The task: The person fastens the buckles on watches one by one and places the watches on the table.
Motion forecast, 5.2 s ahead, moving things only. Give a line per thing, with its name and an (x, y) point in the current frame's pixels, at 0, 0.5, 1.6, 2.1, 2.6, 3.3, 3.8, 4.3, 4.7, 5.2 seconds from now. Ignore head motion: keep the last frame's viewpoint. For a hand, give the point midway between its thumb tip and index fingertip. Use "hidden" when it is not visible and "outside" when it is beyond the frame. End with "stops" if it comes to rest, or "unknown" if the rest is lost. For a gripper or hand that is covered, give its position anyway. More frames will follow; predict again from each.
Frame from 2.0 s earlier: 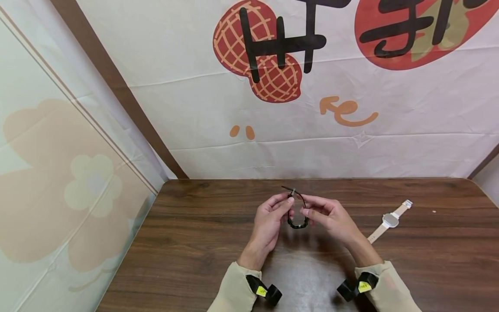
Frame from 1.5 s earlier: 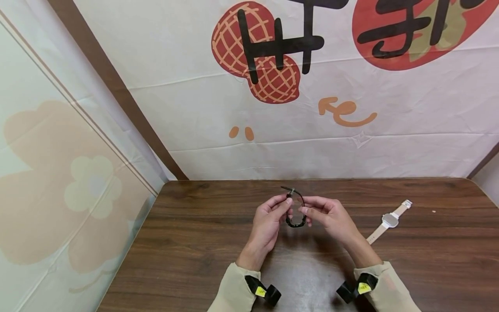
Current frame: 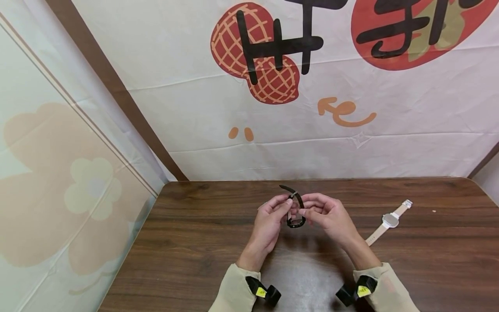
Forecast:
left hand: (283, 200) (283, 198) (284, 199) (286, 200) (286, 200) (288, 202) (287, 202) (288, 206) (287, 208) (285, 210)

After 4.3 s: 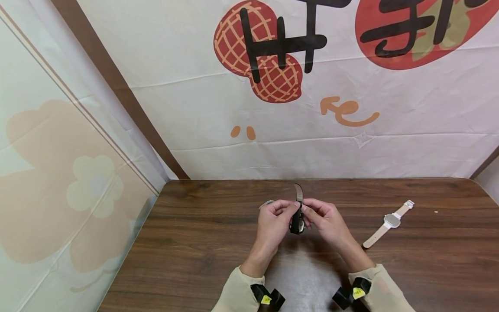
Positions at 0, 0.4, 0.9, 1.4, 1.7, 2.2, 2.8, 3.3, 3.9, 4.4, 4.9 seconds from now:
black wristwatch: (297, 218) (298, 219) (297, 220) (298, 221) (297, 220) (299, 217) (301, 215) (299, 212) (298, 207) stops

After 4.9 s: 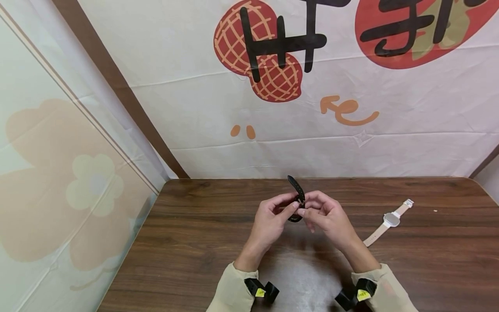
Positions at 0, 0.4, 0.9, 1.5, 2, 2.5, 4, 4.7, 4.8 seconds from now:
left hand: (289, 199) (290, 199) (293, 203) (294, 207) stops
right hand: (291, 207) (294, 204) (297, 197) (298, 199) stops

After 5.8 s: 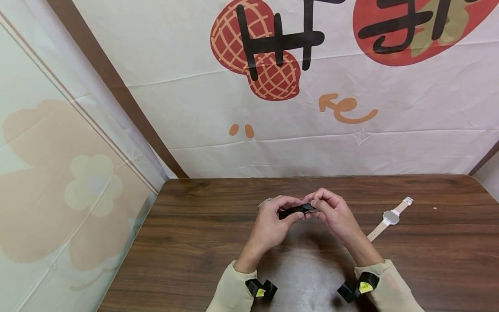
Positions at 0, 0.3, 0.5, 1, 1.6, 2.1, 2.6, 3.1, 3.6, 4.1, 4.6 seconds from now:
black wristwatch: (297, 210) (297, 210) (297, 210) (297, 209) (299, 213) (298, 212) (299, 213) (300, 212) (299, 211) (301, 212) (309, 216)

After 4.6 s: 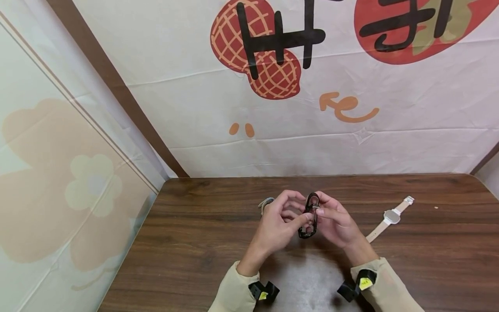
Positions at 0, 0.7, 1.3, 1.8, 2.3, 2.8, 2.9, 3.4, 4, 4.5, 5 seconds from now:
black wristwatch: (310, 216) (310, 219) (305, 218) (303, 218) (300, 217) (301, 215) (302, 215) (300, 214) (296, 210) stops
left hand: (299, 208) (303, 207) (297, 206) (294, 206) (292, 204) (293, 200) (293, 200) (292, 198) (285, 195) stops
right hand: (304, 208) (303, 209) (299, 207) (298, 208) (296, 207) (298, 207) (298, 206) (298, 206) (294, 205) (291, 210) (293, 205)

